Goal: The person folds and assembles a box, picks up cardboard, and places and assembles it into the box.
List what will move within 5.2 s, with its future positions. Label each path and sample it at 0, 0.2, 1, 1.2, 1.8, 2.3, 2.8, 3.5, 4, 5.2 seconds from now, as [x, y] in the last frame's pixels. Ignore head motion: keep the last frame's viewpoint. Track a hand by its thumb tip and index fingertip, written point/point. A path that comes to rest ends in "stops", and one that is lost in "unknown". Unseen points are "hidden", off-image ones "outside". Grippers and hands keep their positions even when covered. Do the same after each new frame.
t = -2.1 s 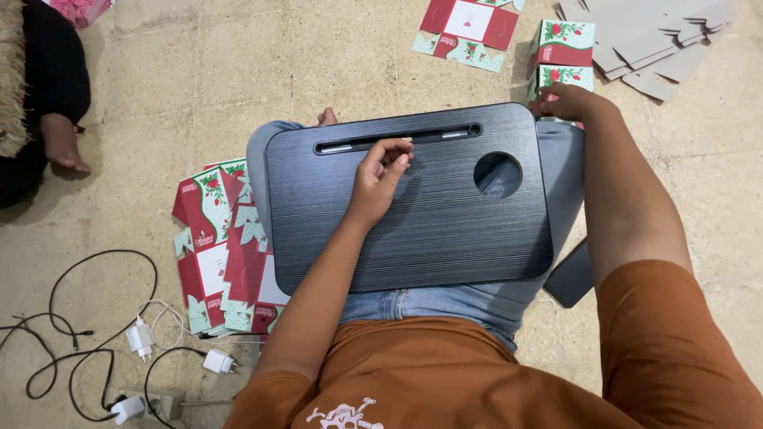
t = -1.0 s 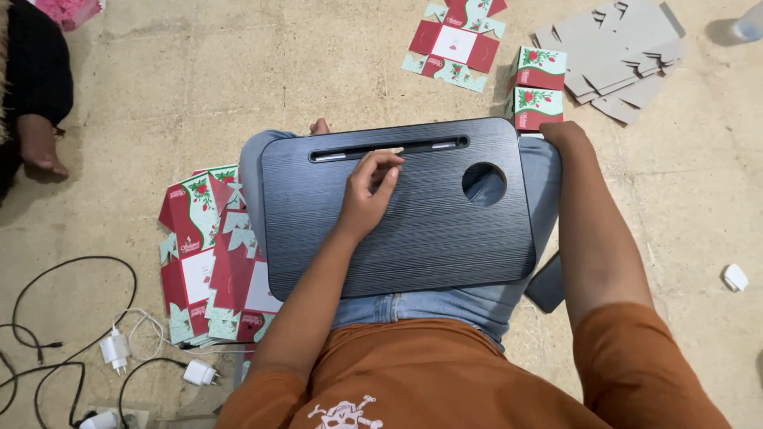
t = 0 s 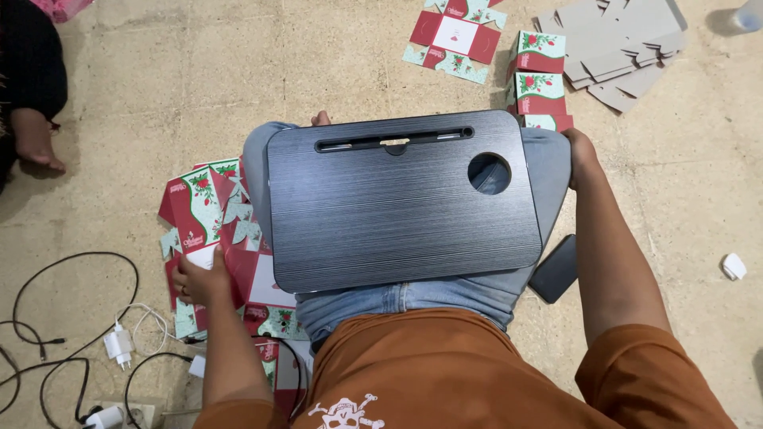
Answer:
red and mint printed cardboard box blank: [262, 274] [262, 274] [262, 274] [262, 274] [262, 274] [260, 248] [261, 265] [241, 256] [203, 227] [409, 162]
assembled red and mint gift box: [546, 124] [545, 121] [536, 110] stops
left hand: [219, 248]/[184, 257] [195, 256]/[171, 268] [165, 275]/[156, 288] [162, 273]/[158, 286] [216, 233]/[189, 230] [278, 261]/[228, 252] [230, 262]/[219, 258] [203, 262]/[195, 267] [152, 242]/[152, 245] [423, 191]/[436, 175]
right hand: [560, 133]/[554, 140] [555, 132]/[546, 139] [541, 120]/[539, 109] [514, 118]/[515, 120] [545, 119]/[549, 138] [521, 115]/[522, 118] [525, 115]/[525, 119] [524, 115]/[528, 135] [525, 115]/[529, 135] [539, 106]/[532, 110]

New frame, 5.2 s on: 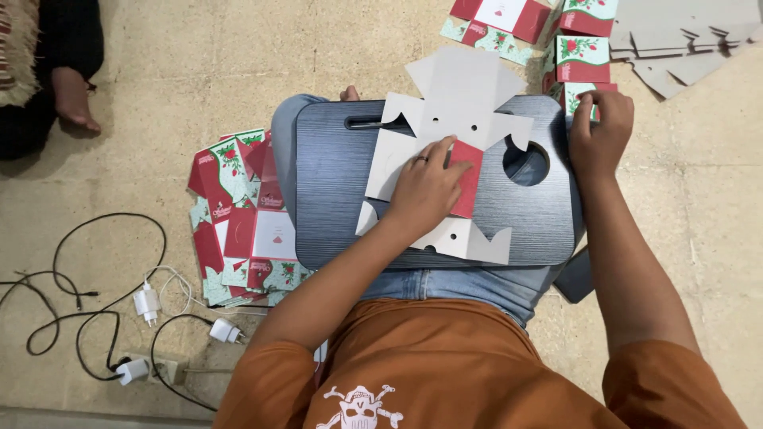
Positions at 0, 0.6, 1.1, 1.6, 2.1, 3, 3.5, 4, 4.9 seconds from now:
red and mint printed cardboard box blank: [444, 155] [443, 160] [439, 160] [437, 162] [438, 161] [438, 161] [434, 164] stops
left hand: [451, 182]/[467, 167] [462, 172]/[469, 148] [480, 197]/[466, 149] [473, 203]/[467, 150] [475, 204]/[468, 152] [478, 203]/[469, 154] [467, 187]/[465, 154] [458, 183]/[467, 153] [455, 188]/[462, 164]
right hand: [590, 98]/[581, 102] [500, 203]/[504, 202] [478, 198]/[486, 195] [479, 138]/[492, 142] [481, 195]/[492, 194] [485, 186]/[494, 186] [478, 145]/[486, 148] [480, 212]/[490, 217] [489, 207]/[493, 189]

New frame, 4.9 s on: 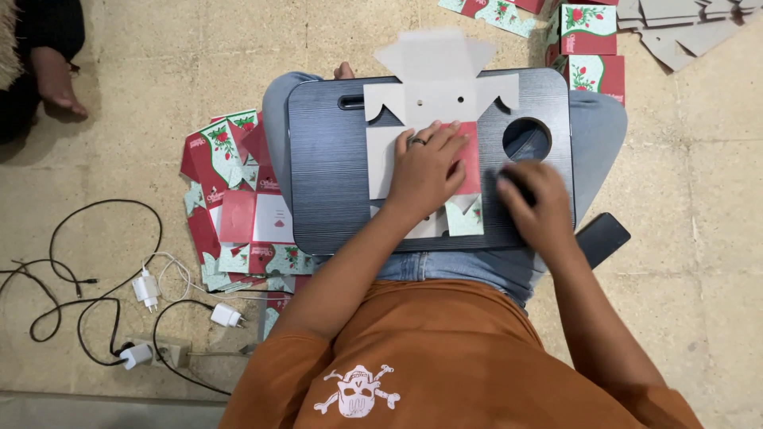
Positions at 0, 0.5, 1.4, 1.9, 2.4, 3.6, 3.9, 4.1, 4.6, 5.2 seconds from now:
left hand: [460, 164]/[468, 138] [457, 172]/[461, 149] [456, 146]/[458, 109] [454, 145]/[455, 109] [457, 150]/[457, 112] [462, 116]/[460, 75] [463, 119]/[460, 77] [461, 120]/[460, 78] [450, 105]/[452, 73] [392, 56]/[429, 63]
right hand: [495, 183]/[500, 164] [505, 93]/[489, 83] [473, 119]/[481, 115] [473, 95]/[479, 94] [487, 79]/[516, 45] [472, 77]/[484, 65] [466, 49]/[467, 50] [466, 33]/[473, 26] [475, 35]/[479, 42] [501, 20]/[498, 26]

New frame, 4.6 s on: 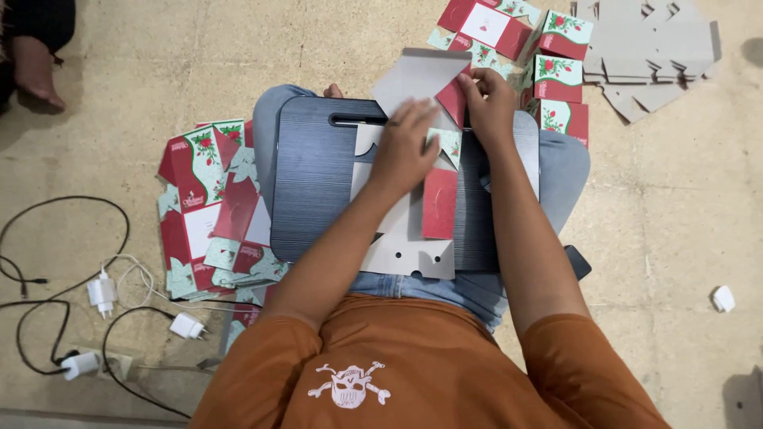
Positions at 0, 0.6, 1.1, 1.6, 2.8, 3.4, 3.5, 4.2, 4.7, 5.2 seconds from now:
red and mint printed cardboard box blank: [414, 164] [430, 157] [430, 160] [422, 164] [400, 164] [390, 166] [390, 166] [388, 146] stops
left hand: [436, 135]/[440, 107] [386, 86]/[419, 96] [401, 95]/[410, 93] [406, 101]/[412, 88] [344, 205]/[341, 199] [456, 259]/[466, 255] [477, 250]/[488, 241] [460, 188]/[461, 147] [471, 204]/[470, 142] [464, 198]/[466, 143]
right hand: [462, 75]/[466, 82] [486, 65]/[483, 70] [474, 72]/[475, 73] [457, 90]/[457, 85] [480, 78]/[478, 65] [453, 91]/[465, 83] [457, 91]/[465, 83] [497, 138]/[519, 108] [520, 183]/[522, 154] [476, 147]/[494, 126]

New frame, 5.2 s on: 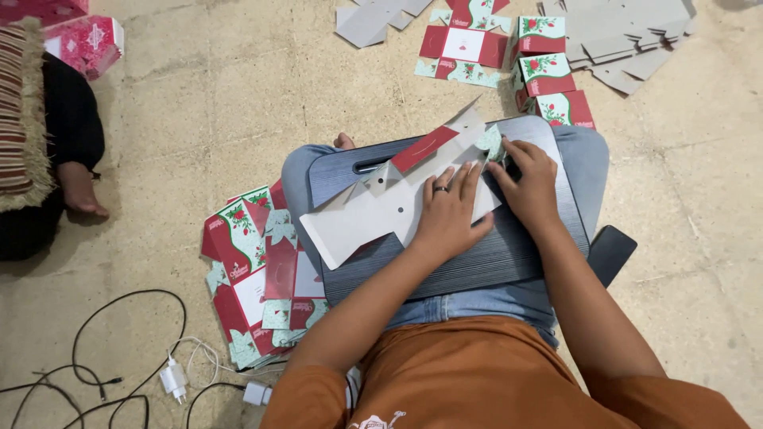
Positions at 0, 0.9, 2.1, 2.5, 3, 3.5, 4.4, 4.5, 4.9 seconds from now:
red and mint printed cardboard box blank: [408, 188] [400, 190] [398, 194] [399, 191] [400, 189] [406, 189] [432, 181] stops
left hand: [491, 216]/[479, 165] [474, 183]/[490, 164] [479, 174]/[484, 163] [475, 179]/[486, 164] [475, 177]/[486, 165] [470, 177]/[478, 159] [477, 185]/[502, 180] [471, 194]/[489, 186] [478, 201]/[486, 173]
right hand: [488, 164]/[501, 141] [493, 169]/[506, 144] [488, 168]/[517, 134] [503, 161]/[521, 132] [501, 185]/[516, 164] [479, 229]/[491, 208] [500, 178]/[516, 180] [504, 173]/[520, 170] [475, 195]/[513, 150]

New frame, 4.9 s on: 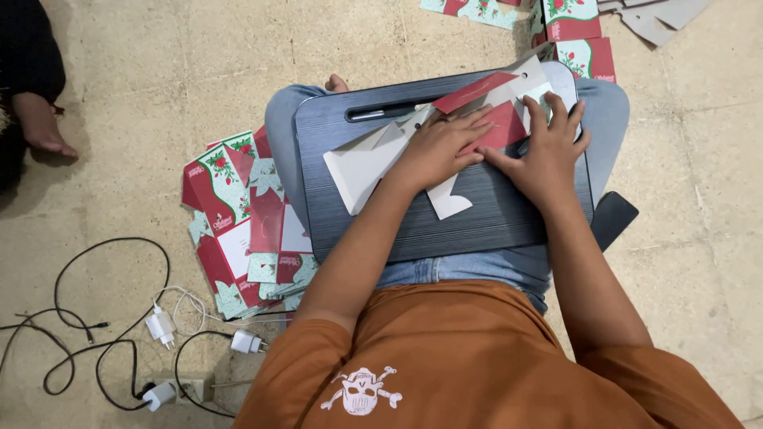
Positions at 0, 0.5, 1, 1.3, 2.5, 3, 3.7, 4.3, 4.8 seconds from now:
red and mint printed cardboard box blank: [434, 133] [436, 133] [441, 137] [444, 134] [463, 126] [462, 120] stops
left hand: [482, 158]/[494, 126] [484, 150]/[501, 128] [479, 155]/[496, 125] [472, 160]/[489, 127] [453, 153]/[466, 138] [446, 173]/[449, 164] [439, 177]/[447, 164] [443, 180]/[448, 162] [447, 184]/[448, 153]
right hand: [480, 151]/[528, 101] [501, 142]/[572, 85] [503, 133]/[574, 71] [487, 137]/[562, 73] [473, 169]/[471, 158] [457, 161]/[475, 129] [469, 148]/[476, 126] [456, 173]/[476, 122] [448, 174]/[471, 121]

